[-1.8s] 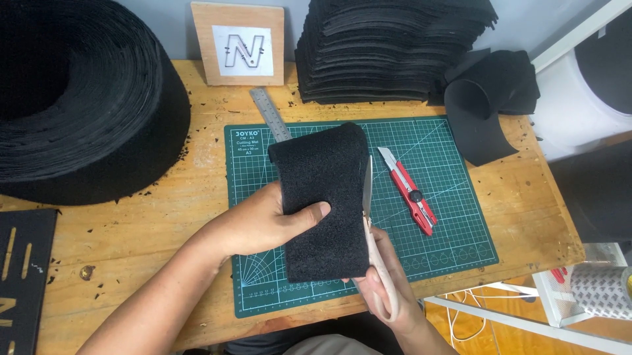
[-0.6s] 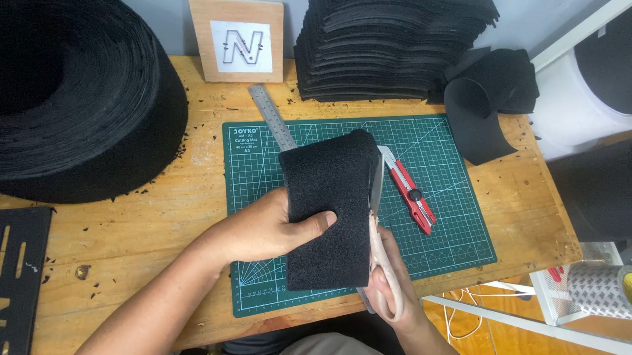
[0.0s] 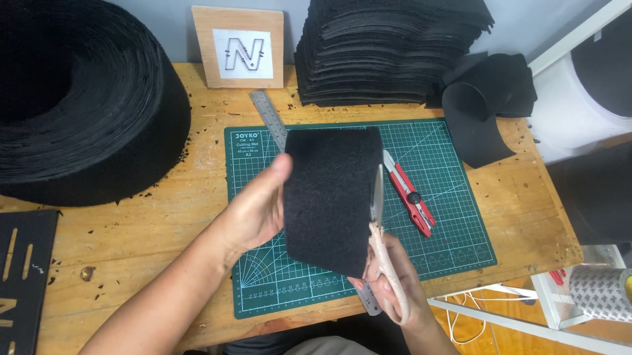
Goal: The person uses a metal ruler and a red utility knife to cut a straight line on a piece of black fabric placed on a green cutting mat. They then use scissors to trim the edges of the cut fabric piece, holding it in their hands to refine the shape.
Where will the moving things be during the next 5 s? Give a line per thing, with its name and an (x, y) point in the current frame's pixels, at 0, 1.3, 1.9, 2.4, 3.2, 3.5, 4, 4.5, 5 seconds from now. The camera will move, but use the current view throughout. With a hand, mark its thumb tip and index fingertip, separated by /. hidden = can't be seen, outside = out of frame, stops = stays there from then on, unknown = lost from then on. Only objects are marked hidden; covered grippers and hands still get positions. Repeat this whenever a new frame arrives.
black fabric piece: (331, 200) (308, 171) (312, 184) (322, 186) (326, 194) (327, 195) stops
beige-handled scissors: (377, 240) (361, 218) (362, 220) (367, 217) (371, 213) (371, 214) (372, 213) stops
left hand: (284, 159)/(330, 156) (297, 158)/(305, 137) (306, 166)/(314, 145) (316, 177)/(326, 158) (321, 181)/(331, 164) (322, 181)/(332, 165) (323, 184)/(332, 168) (325, 186)/(335, 171) (326, 191)/(335, 184)
right hand: (377, 282)/(370, 236) (371, 258)/(355, 228) (359, 257)/(349, 224) (368, 249)/(353, 215) (371, 248)/(355, 213) (371, 248)/(353, 216) (368, 248)/(353, 209) (370, 247)/(356, 211) (375, 245)/(359, 210)

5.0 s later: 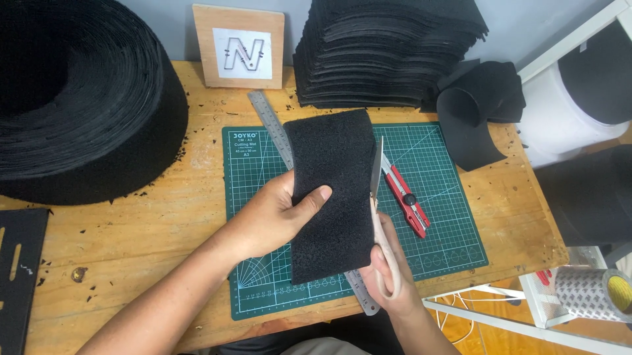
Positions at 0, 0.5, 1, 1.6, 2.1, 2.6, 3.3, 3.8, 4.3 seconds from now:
black fabric piece: (332, 195) (335, 197) (333, 196) (338, 200) (338, 201) (313, 176) (297, 168) (300, 170) (301, 171)
beige-handled scissors: (375, 213) (378, 211) (377, 209) (382, 209) (382, 208) (420, 186) (451, 183) (434, 158) (403, 152)
thin black fabric strip: hidden hidden hidden hidden hidden (382, 170) (433, 153) stops
left hand: (327, 191)/(334, 185) (332, 195)/(339, 191) (330, 193)/(339, 187) (334, 199)/(341, 196) (335, 198)/(342, 197) (310, 168)/(319, 161) (292, 153)/(298, 144) (296, 157)/(299, 145) (297, 160)/(300, 152)
right hand: (375, 245)/(357, 211) (377, 245)/(362, 210) (372, 242)/(365, 209) (379, 240)/(369, 206) (380, 240)/(377, 205) (428, 206)/(400, 188) (457, 210)/(455, 173) (435, 173)/(435, 149) (432, 172)/(423, 149)

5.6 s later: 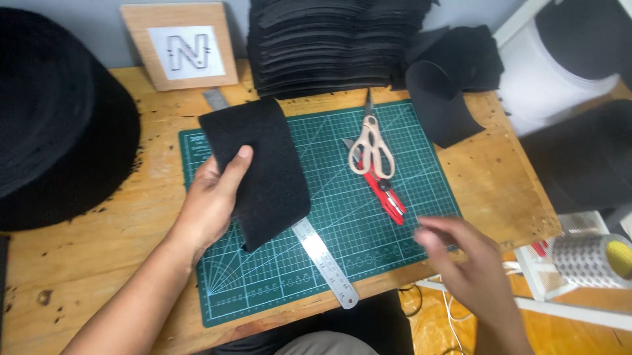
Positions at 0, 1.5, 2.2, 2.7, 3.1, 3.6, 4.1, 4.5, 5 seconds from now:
black fabric piece: (262, 171) (248, 207) (261, 217) (262, 223) (260, 223) (263, 225) (263, 220) stops
left hand: (245, 152)/(257, 151) (233, 152)/(236, 136) (244, 159)/(253, 148) (248, 160)/(258, 155) (254, 162)/(261, 156) (257, 161)/(262, 157) (250, 153)/(258, 149) (250, 151)/(257, 128) (247, 147)/(256, 126)
right hand: (423, 242)/(416, 223) (303, 171)/(305, 142) (294, 166)/(295, 140) (295, 166)/(296, 155) (293, 168)/(295, 158) (296, 166)/(294, 153) (300, 163)/(300, 134) (295, 169)/(296, 145) (293, 170)/(295, 148)

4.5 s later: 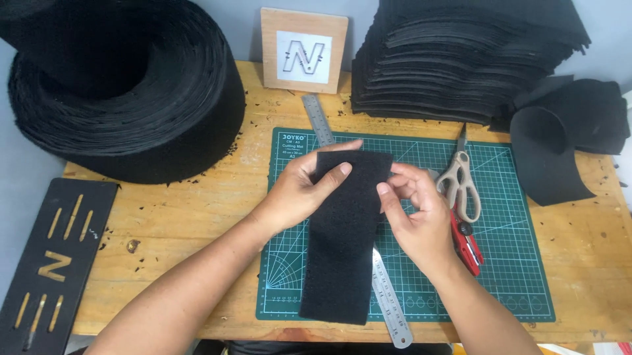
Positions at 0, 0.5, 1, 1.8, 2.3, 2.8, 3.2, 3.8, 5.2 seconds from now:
black fabric piece: (345, 235) (341, 232) (345, 229) (345, 211) (342, 211) (331, 205) (332, 208) (368, 267) (344, 281)
metal ruler: (377, 264) (377, 264) (377, 264) (377, 264) (377, 264) (383, 302) (380, 184) (369, 171) (369, 171)
left hand: (348, 162)/(359, 142) (345, 158)/(357, 139) (346, 160)/(356, 142) (329, 140)/(343, 128) (327, 140)/(339, 138) (316, 132)/(329, 130) (324, 143)/(337, 133) (365, 197)/(378, 160) (254, 297)/(280, 282)
right hand: (382, 189)/(390, 166) (379, 189)/(386, 168) (385, 184)/(390, 176) (373, 196)/(378, 178) (370, 198)/(373, 182) (364, 256)/(358, 229) (423, 232)/(379, 193) (440, 240)/(449, 224) (428, 306)/(404, 275)

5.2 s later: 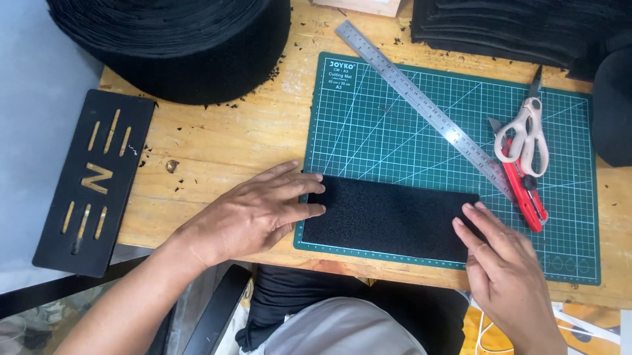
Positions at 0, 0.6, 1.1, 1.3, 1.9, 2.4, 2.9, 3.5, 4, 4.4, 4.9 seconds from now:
left hand: (295, 225)/(324, 212) (313, 236)/(328, 212) (311, 239)/(323, 216) (314, 239)/(323, 214) (319, 237)/(327, 209) (282, 223)/(312, 214) (287, 223)/(313, 216) (295, 230)/(321, 218) (297, 230)/(322, 217) (296, 225)/(322, 215) (290, 230)/(317, 213)
right hand: (474, 254)/(453, 220) (491, 241)/(465, 223) (472, 248)/(468, 222) (476, 243)/(472, 221) (478, 243)/(470, 221) (472, 244)/(467, 223) (470, 244)/(462, 223) (472, 245)/(464, 221) (477, 246)/(468, 224) stops

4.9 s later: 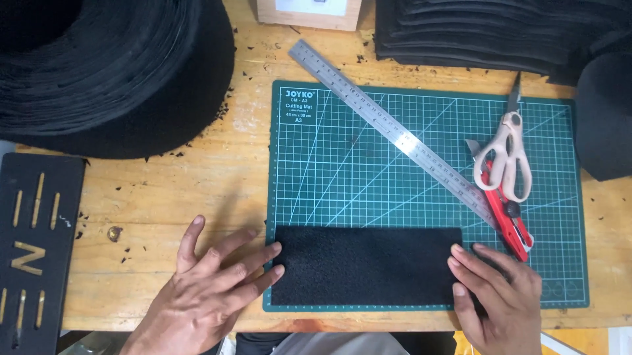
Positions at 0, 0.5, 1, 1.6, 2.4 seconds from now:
black fabric piece: (366, 266) (365, 264) (368, 257) (341, 227) (374, 205)
left hand: (256, 295)/(283, 274) (270, 282)/(284, 265) (278, 285)/(292, 258) (405, 218)/(386, 174) (406, 124)/(392, 113)
right hand: (458, 283)/(449, 264) (458, 281)/(449, 262) (453, 275)/(464, 256) (436, 212)/(456, 210) (508, 174)/(530, 152)

